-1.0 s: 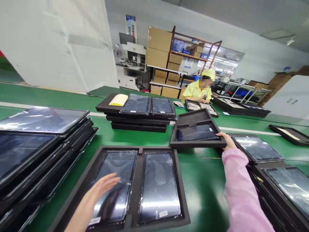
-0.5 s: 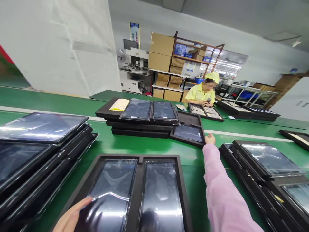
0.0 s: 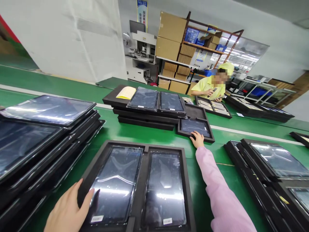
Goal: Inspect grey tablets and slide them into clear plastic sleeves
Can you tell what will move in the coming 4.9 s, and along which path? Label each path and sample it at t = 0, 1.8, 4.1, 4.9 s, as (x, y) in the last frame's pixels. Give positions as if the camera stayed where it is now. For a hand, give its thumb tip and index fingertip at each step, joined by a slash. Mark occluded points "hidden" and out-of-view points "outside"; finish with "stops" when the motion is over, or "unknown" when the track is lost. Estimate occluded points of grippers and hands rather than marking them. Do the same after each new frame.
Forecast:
right hand: (189, 134)/(191, 131) (186, 134)/(188, 130) (184, 134)/(186, 130) (137, 151)/(142, 152)

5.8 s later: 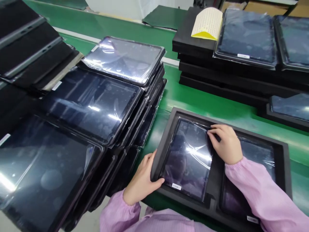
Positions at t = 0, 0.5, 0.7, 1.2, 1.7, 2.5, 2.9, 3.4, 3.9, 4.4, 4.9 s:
clear plastic sleeve with label: (188, 157) (199, 193) (202, 201) (196, 172) (163, 145) (182, 147) (188, 154) stops
clear plastic sleeve with label: (249, 168) (249, 168) (249, 168) (249, 168) (249, 168) (249, 168) (249, 168) (249, 168) (249, 168) (255, 176) (246, 168)
left hand: (159, 177)/(158, 150) (159, 178)/(157, 152) (160, 176)/(155, 152) (164, 160)/(158, 145) (169, 152)/(161, 136) (171, 151)/(163, 136) (187, 164)/(187, 146) (223, 202)/(233, 184) (214, 195)/(234, 189) (235, 201)/(226, 197) (218, 191)/(214, 197)
right hand: (207, 134)/(204, 136) outside outside (220, 160)/(224, 165) (191, 117)/(184, 108) (216, 122)/(211, 119) (278, 147)/(267, 143) (266, 164)/(261, 150) (282, 195)/(271, 174) outside/(301, 190) outside

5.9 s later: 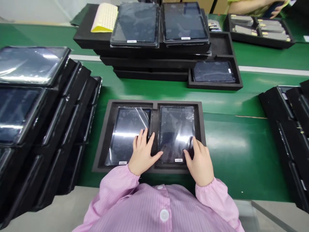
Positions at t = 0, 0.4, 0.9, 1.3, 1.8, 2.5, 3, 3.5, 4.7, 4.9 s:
grey tablet: (129, 135) (129, 135) (129, 135) (129, 135) (129, 135) (129, 135) (133, 140) (127, 137) (120, 139) (122, 140)
grey tablet: (177, 134) (177, 134) (177, 134) (177, 134) (178, 135) (131, 148) (134, 137) (125, 133) (116, 137) (121, 137)
clear plastic sleeve with label: (176, 134) (172, 134) (128, 189) (148, 164) (178, 134) (134, 146) (135, 136) (128, 131) (126, 130) (133, 130)
left hand: (159, 150)/(154, 134) (159, 150)/(155, 134) (160, 151)/(156, 134) (160, 151)/(156, 133) (168, 144)/(163, 132) (111, 151)/(119, 134) (115, 139)/(115, 133) (107, 137)/(112, 132) (84, 68)/(116, 92) (113, 66)/(134, 90)
right hand: (187, 147)/(192, 134) (186, 146)/(182, 131) (173, 186)/(153, 196) (179, 163)/(167, 155) (186, 141)/(190, 141) (145, 146)/(160, 149) (148, 132)/(152, 131) (145, 125)/(149, 123) (110, 181)/(115, 124) (126, 182)/(120, 129)

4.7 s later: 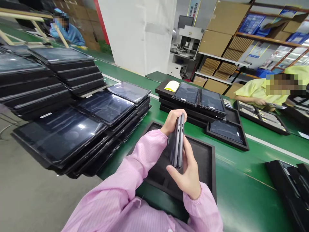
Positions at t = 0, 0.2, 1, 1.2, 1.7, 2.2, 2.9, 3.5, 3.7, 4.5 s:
grey tablet: (181, 142) (185, 142) (188, 143) (190, 142) (191, 141) (188, 134) (189, 134) (187, 144) (188, 145) (187, 154)
grey tablet: (176, 141) (180, 141) (183, 143) (184, 142) (185, 140) (182, 134) (183, 134) (182, 145) (182, 145) (181, 154)
clear plastic sleeve with label: (174, 141) (179, 141) (181, 142) (181, 141) (182, 140) (180, 135) (180, 135) (179, 145) (180, 145) (178, 154)
left hand: (182, 112)/(182, 121) (191, 114)/(191, 124) (192, 113)/(191, 122) (192, 113)/(191, 122) (191, 112)/(191, 121) (189, 106)/(188, 118) (188, 105)/(189, 117) (190, 115)/(189, 125) (190, 116)/(188, 126) (183, 112)/(187, 134)
right hand: (165, 164)/(182, 134) (182, 163)/(188, 137) (191, 160)/(191, 137) (190, 161)/(192, 137) (195, 159)/(191, 137) (191, 151)/(189, 135) (192, 148)/(189, 137) (181, 165)/(188, 142) (181, 168)/(187, 143) (182, 179)/(187, 147)

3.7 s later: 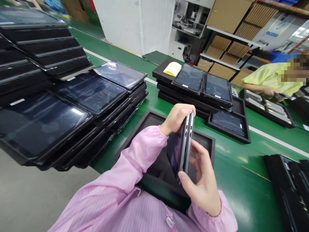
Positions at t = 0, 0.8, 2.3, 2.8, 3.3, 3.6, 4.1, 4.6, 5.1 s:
grey tablet: (188, 143) (187, 156) (208, 155) (215, 153) (215, 154) (216, 156) (217, 156) (213, 151) (210, 146)
grey tablet: (181, 143) (179, 155) (195, 152) (199, 151) (199, 152) (198, 153) (199, 152) (198, 149) (197, 145)
clear plastic sleeve with label: (178, 143) (176, 155) (193, 152) (198, 151) (198, 151) (197, 153) (198, 152) (197, 149) (196, 144)
left hand: (193, 109)/(189, 120) (186, 103)/(188, 131) (211, 108)/(205, 129) (217, 109)/(209, 130) (217, 110)/(210, 131) (217, 112)/(213, 130) (216, 114)/(213, 129) (214, 110)/(209, 126) (211, 103)/(205, 121)
right hand: (178, 169)/(188, 141) (179, 181)/(188, 147) (198, 177)/(198, 145) (206, 182)/(202, 145) (214, 182)/(204, 145) (218, 174)/(206, 147) (221, 171)/(206, 148) (216, 166)/(203, 143) (214, 158)/(199, 138)

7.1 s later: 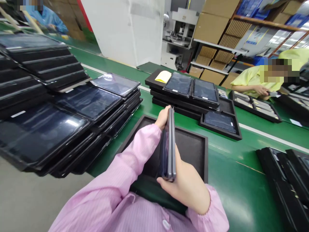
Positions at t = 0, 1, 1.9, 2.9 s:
grey tablet: (173, 143) (173, 134) stops
grey tablet: (167, 143) (168, 135) stops
clear plastic sleeve with label: (165, 143) (167, 135) stops
left hand: (171, 104)/(173, 114) (172, 101)/(173, 109) (164, 98)/(167, 109) (164, 99)/(168, 108)
right hand: (163, 178)/(170, 141) (172, 171)/(164, 142) (170, 171)/(164, 148) (169, 173)/(162, 148)

